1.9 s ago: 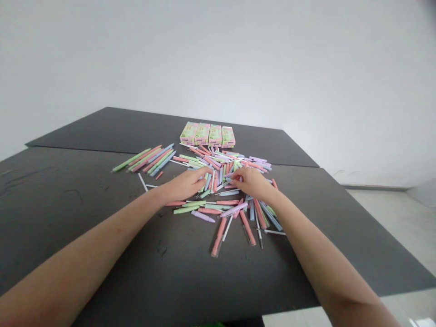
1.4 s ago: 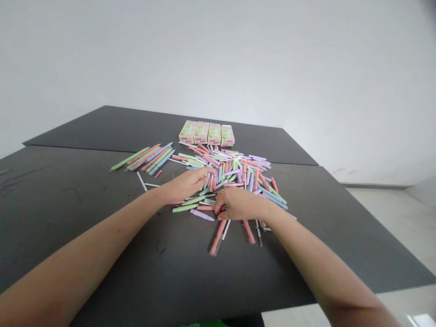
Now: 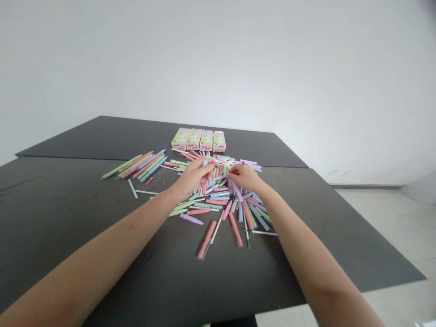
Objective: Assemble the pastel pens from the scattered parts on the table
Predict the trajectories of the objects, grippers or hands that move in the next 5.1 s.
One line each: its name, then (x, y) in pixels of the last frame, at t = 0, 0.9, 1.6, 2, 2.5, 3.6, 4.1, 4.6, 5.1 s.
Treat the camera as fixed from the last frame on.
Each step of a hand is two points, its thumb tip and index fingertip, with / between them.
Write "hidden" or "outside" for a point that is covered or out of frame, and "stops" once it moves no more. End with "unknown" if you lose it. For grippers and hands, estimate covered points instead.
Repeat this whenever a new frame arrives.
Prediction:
light blue pen barrel: (205, 163) hidden hidden hidden hidden hidden (180, 169) (178, 168) (172, 167)
purple pen barrel: (236, 190) (232, 182) hidden hidden hidden hidden hidden hidden hidden
left hand: (214, 165)/(217, 166) (207, 188)/(203, 189) (204, 187)/(201, 187) (203, 186)/(200, 184) (200, 180)/(200, 177) (188, 175)/(183, 181) (184, 172)/(178, 176) (182, 172)/(176, 176) (175, 170)/(170, 175)
right hand: (230, 175)/(231, 177) (227, 185)/(230, 188) (230, 176)/(227, 174) (221, 188)/(218, 188) (222, 186)/(220, 189) (222, 180)/(212, 184) (207, 177)/(198, 177) (197, 182)/(197, 183) (212, 168)/(211, 170)

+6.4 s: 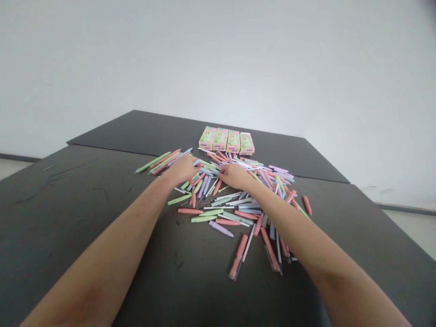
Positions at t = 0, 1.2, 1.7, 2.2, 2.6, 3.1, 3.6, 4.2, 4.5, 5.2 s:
light blue pen barrel: hidden hidden hidden (199, 170) (197, 167) (196, 167) (198, 167) (219, 168) (244, 177) (241, 180)
left hand: (197, 168)/(197, 168) (193, 171)/(196, 168) (197, 168)/(195, 171) (199, 173)/(203, 172) (195, 174)/(200, 173) (197, 172)/(197, 171) (200, 171)/(199, 170) (222, 170)/(222, 169) (249, 179)/(251, 178) (244, 188)/(244, 188)
right hand: (220, 174)/(222, 176) (226, 181)/(224, 182) (227, 183)/(221, 178) (236, 188)/(228, 187) (252, 180)/(245, 179) (252, 186)/(247, 188) (265, 180)/(257, 179) (268, 192)/(259, 189) (296, 185)/(286, 184) (270, 205)/(255, 200)

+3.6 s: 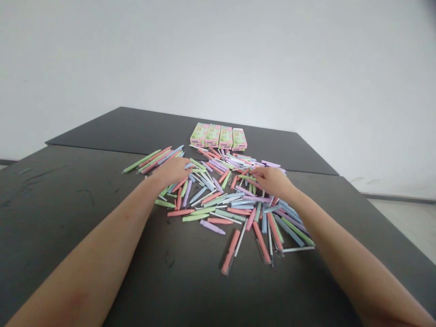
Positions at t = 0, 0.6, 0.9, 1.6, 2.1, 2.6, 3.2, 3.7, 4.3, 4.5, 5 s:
light blue pen barrel: (189, 165) (210, 165) (236, 173) (233, 176) (230, 181) (233, 183) (231, 162) (219, 155) (225, 161) (226, 163) (219, 150)
left hand: (191, 168)/(190, 168) (213, 167)/(214, 166) (241, 175)/(243, 175) (236, 185)/(236, 185) (236, 185)/(230, 185) (235, 188)/(234, 186) (245, 173)/(243, 176) (246, 164)/(250, 164) (250, 169)/(254, 162) (248, 169)/(255, 162) (244, 150)/(238, 154)
right hand: (257, 176)/(249, 175) (260, 187)/(251, 184) (287, 179)/(278, 179) (262, 200)/(247, 196) (257, 201)/(246, 198) (261, 189)/(255, 190) (270, 152)/(270, 160) (272, 152)/(267, 158) (265, 155)/(259, 167) (260, 159)/(257, 171) (262, 162)/(260, 161)

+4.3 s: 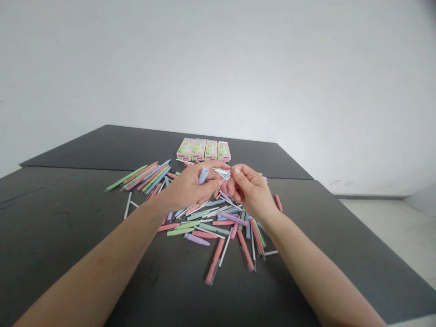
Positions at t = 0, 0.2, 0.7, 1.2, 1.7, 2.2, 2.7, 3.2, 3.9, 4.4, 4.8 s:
light blue pen barrel: (204, 175) (205, 176) (196, 166) (199, 166) (199, 170) (205, 175) (206, 179) (207, 178) (210, 193) (221, 181) (220, 179)
left hand: (224, 181)/(229, 174) (223, 181)/(230, 174) (217, 165)/(214, 168) (220, 167)/(216, 168) (224, 173)/(225, 172) (226, 177)/(231, 176) (227, 189)/(232, 174) (225, 188)/(227, 174) (223, 182)/(221, 196) (225, 184)/(221, 190) (225, 182)/(220, 190)
right hand: (235, 168)/(233, 179) (231, 172)/(231, 182) (232, 175)/(232, 174) (228, 176)/(228, 175) (226, 176)/(221, 179) (222, 180)/(222, 183) (226, 179)/(227, 172) (227, 177)/(226, 178) (230, 174)/(231, 172) (230, 174)/(230, 171) (226, 177)/(226, 175)

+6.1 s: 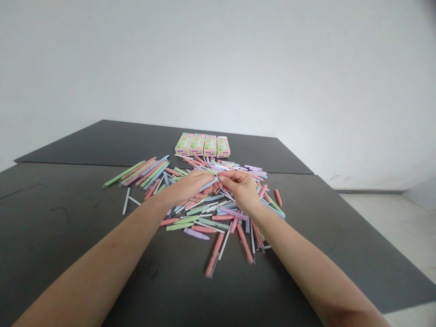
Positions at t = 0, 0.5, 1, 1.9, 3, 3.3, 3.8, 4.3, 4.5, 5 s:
white ink refill: hidden hidden (216, 197) (229, 186) (231, 181) (225, 174) (224, 177) (227, 172) (225, 173) (224, 175)
left hand: (217, 181)/(209, 190) (216, 181)/(210, 188) (213, 177)/(214, 182) (214, 175)/(220, 175) (215, 176)/(220, 176) (217, 177)/(220, 181) (222, 183)/(218, 189) (217, 174)/(215, 184) (217, 175)/(215, 184) (220, 181)/(218, 188)
right hand: (219, 178)/(218, 176) (220, 177)/(216, 175) (228, 194)/(226, 196) (227, 184)/(222, 178) (228, 174)/(225, 175) (229, 176)/(221, 176) (228, 182)/(216, 178) (243, 160)/(241, 159) (233, 167)/(234, 172) (222, 176)/(224, 179)

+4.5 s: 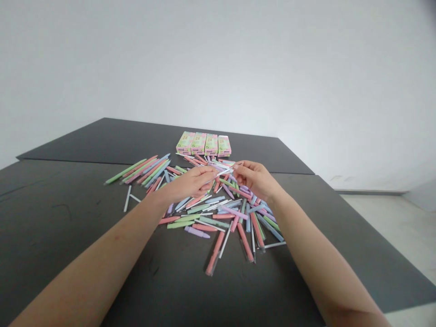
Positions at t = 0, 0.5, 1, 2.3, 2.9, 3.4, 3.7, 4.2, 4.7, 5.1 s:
white ink refill: (226, 172) (226, 174) (219, 165) (218, 166) (218, 166) (220, 167) (224, 169) (225, 170) stops
right hand: (235, 166)/(235, 170) (223, 174)/(226, 178) (222, 208)/(217, 212) (214, 200)/(209, 201) (217, 186)/(217, 188) (219, 180)/(219, 181) (237, 165)/(238, 166) (239, 163)/(239, 163) (237, 166)/(236, 165) (231, 171)/(231, 171)

